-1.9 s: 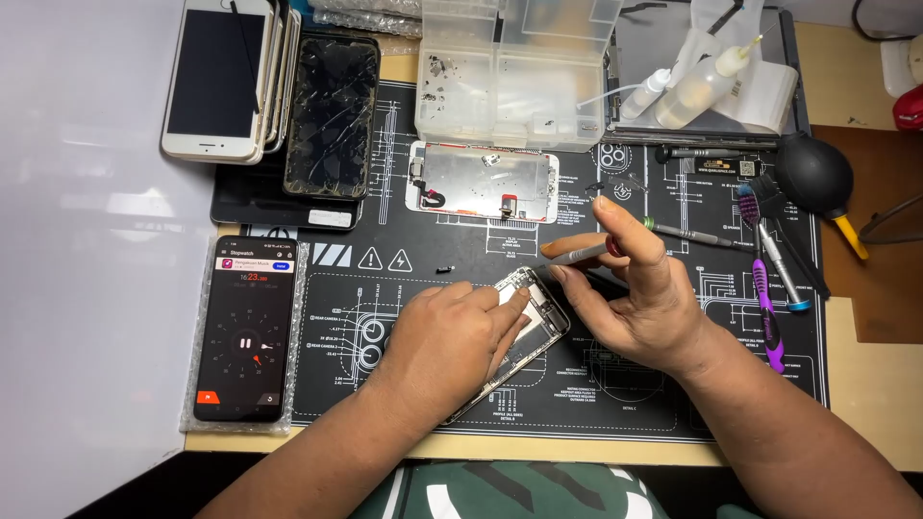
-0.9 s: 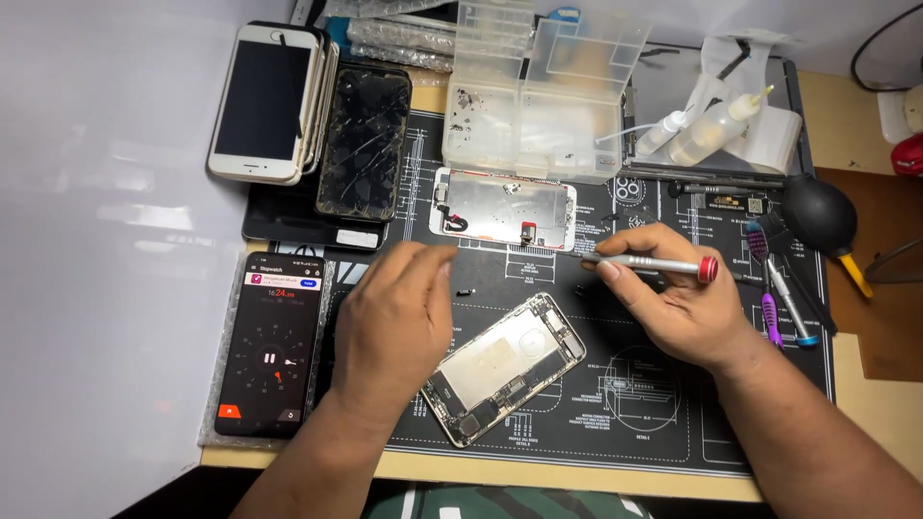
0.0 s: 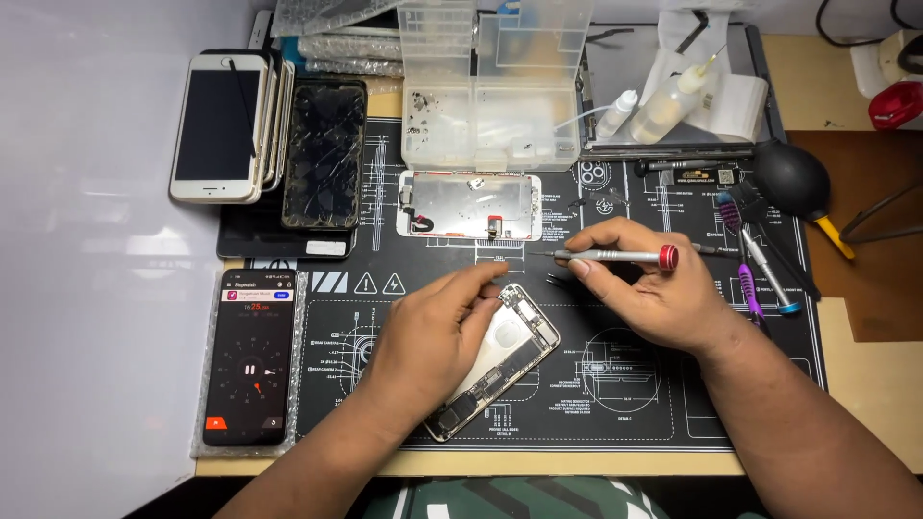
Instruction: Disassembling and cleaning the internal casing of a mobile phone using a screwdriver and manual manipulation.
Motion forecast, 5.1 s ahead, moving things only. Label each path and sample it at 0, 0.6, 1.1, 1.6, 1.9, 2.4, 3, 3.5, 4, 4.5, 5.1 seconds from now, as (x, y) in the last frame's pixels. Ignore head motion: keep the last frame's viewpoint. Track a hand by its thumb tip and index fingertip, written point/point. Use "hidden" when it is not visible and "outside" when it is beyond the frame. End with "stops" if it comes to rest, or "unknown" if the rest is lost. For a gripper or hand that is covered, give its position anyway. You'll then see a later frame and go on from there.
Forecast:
silver screwdriver with red cap: (610, 255) (602, 266) (583, 179) (582, 187) (626, 165) (646, 174) (614, 202) (641, 166) (663, 143) (589, 193) (535, 210)
left hand: (490, 302)/(506, 274) (420, 282)/(431, 257) (416, 270)/(425, 256) (434, 286)/(432, 246) (436, 290)/(436, 253) (438, 295)/(434, 258) (441, 294)/(435, 258) (441, 293)/(435, 259) (437, 292)/(435, 260) (426, 295)/(437, 259) (434, 292)/(438, 262)
right hand: (579, 264)/(572, 248) (568, 273)/(563, 257) (549, 185)/(544, 176) (557, 192)/(555, 184) (598, 175)/(594, 171) (616, 200)/(617, 197) (591, 229)/(591, 226) (599, 185)/(602, 179) (631, 148)/(629, 139) (560, 205)/(555, 195) (515, 211)/(500, 198)

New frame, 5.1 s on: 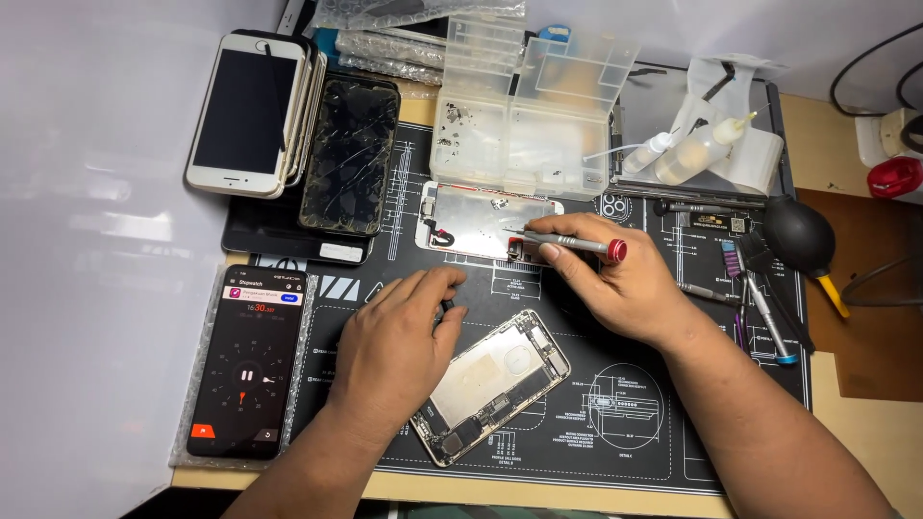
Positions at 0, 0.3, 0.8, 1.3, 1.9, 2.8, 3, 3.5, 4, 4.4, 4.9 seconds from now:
silver screwdriver with red cap: (570, 242) (587, 229) (580, 233) (574, 234) (597, 259) (629, 237) (621, 223) (610, 184) (649, 190) (646, 201) (645, 205)
small dark metal phone part: (447, 304) (447, 305) (445, 302) (444, 303) (442, 303) (443, 306) (446, 309) (453, 309) (474, 332) (518, 359) (536, 329)
left hand: (452, 313)/(460, 282) (456, 315)/(458, 281) (446, 311)/(452, 277) (441, 313)/(450, 277) (442, 313)/(450, 275) (443, 320)/(452, 279) (446, 319)/(456, 283) (450, 318)/(458, 282) (472, 337)/(487, 278) (515, 358)/(534, 303) (540, 332)/(565, 280)
right hand: (550, 241)/(534, 226) (569, 233)/(554, 218) (560, 233)/(547, 217) (556, 234)/(542, 221) (567, 258)/(552, 246) (591, 242)/(578, 229) (595, 231)/(580, 226) (587, 192)/(570, 189) (624, 201)/(614, 195) (620, 216)/(606, 209) (623, 222)/(605, 214)

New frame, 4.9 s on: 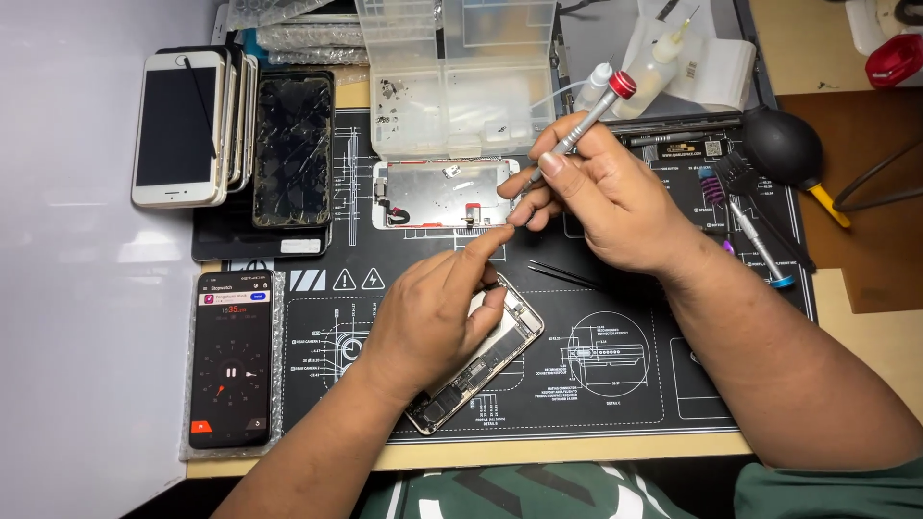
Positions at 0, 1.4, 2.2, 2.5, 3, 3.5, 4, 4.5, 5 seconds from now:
silver screwdriver with red cap: (571, 140) (571, 138) (570, 145) (566, 152) (560, 157) (535, 178) (560, 168) (572, 249) (563, 266)
left hand: (498, 289)/(507, 232) (483, 312)/(495, 300) (475, 314)/(489, 294) (481, 316)/(494, 293) (480, 314)/(491, 291) (472, 309)/(485, 294) (471, 313)/(484, 298) (480, 321)/(492, 294) (480, 319)/(490, 292)
right hand: (550, 162)/(535, 158) (547, 163)/(533, 158) (540, 170)/(533, 172) (538, 176)/(527, 174) (529, 184)/(526, 173) (517, 191)/(507, 187) (528, 177)/(516, 170) (547, 266)/(538, 257) (538, 280)/(530, 274)

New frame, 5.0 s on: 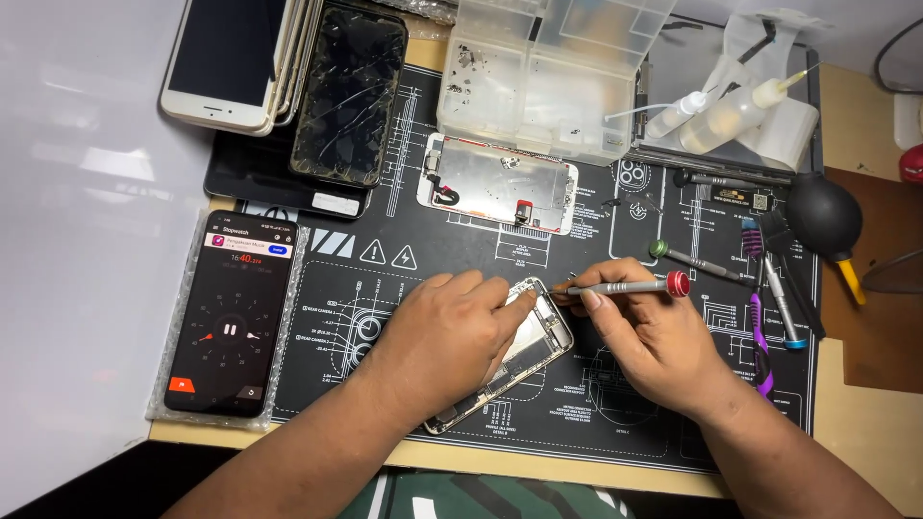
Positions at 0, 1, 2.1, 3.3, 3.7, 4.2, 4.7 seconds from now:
silver screwdriver with red cap: (620, 287) (609, 300) (578, 286) (645, 258) (628, 158) (592, 175) (618, 206)
right hand: (593, 296)/(578, 287) (585, 313)/(564, 292) (576, 286)/(588, 261) (604, 277)/(615, 241) (600, 162)/(592, 156) (557, 184)/(552, 179) (585, 211)/(580, 205)

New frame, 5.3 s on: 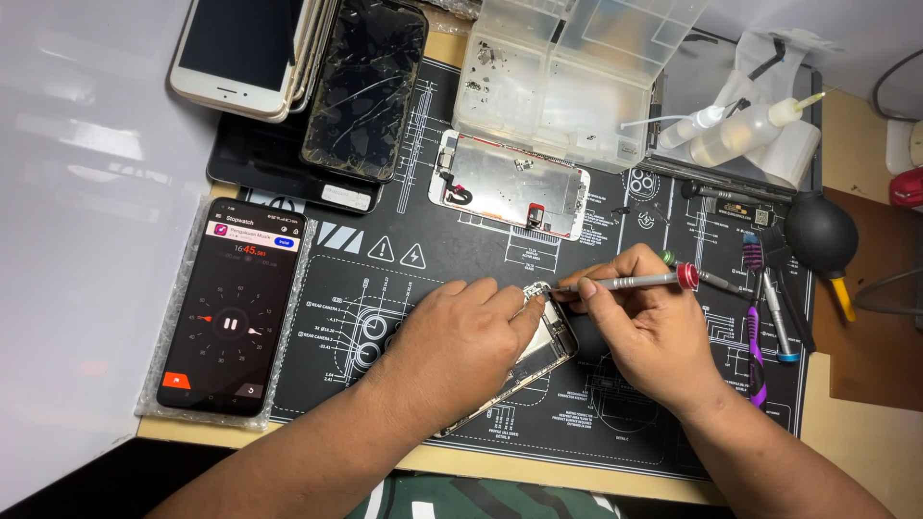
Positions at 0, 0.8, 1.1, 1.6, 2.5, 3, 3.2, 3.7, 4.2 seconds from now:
silver screwdriver with red cap: (625, 283) (618, 284) (617, 288) (607, 306) (582, 289) (579, 286) (580, 287) (580, 289) (607, 287)
right hand: (584, 278)/(586, 286) (579, 281)/(583, 290) (579, 287)/(583, 293) (572, 308)/(574, 302) (580, 291)/(597, 248) (586, 279)/(590, 240) (578, 291)/(588, 245) (590, 283)/(586, 254) (595, 297)/(630, 240)

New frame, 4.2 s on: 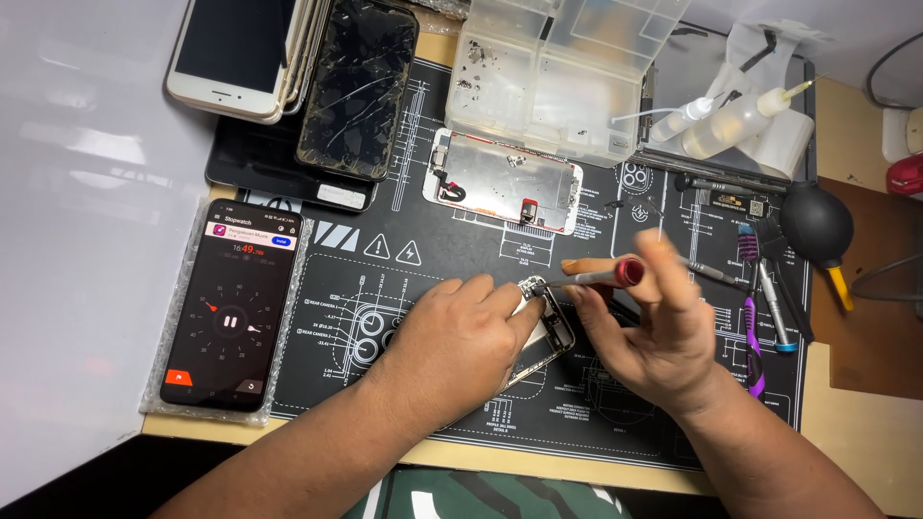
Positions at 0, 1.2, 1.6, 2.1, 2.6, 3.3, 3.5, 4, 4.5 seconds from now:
silver screwdriver with red cap: (596, 278) (583, 195) (607, 201) (629, 265) (611, 272) (608, 276) (608, 276) (608, 276) (582, 288)
right hand: (586, 289)/(617, 231) (553, 198)/(553, 193) (564, 200)/(567, 191) (592, 261)/(594, 268) (572, 268)/(579, 278) (566, 270)/(573, 281) (569, 270)/(574, 279) (571, 271)/(577, 280) (555, 289)/(552, 279)

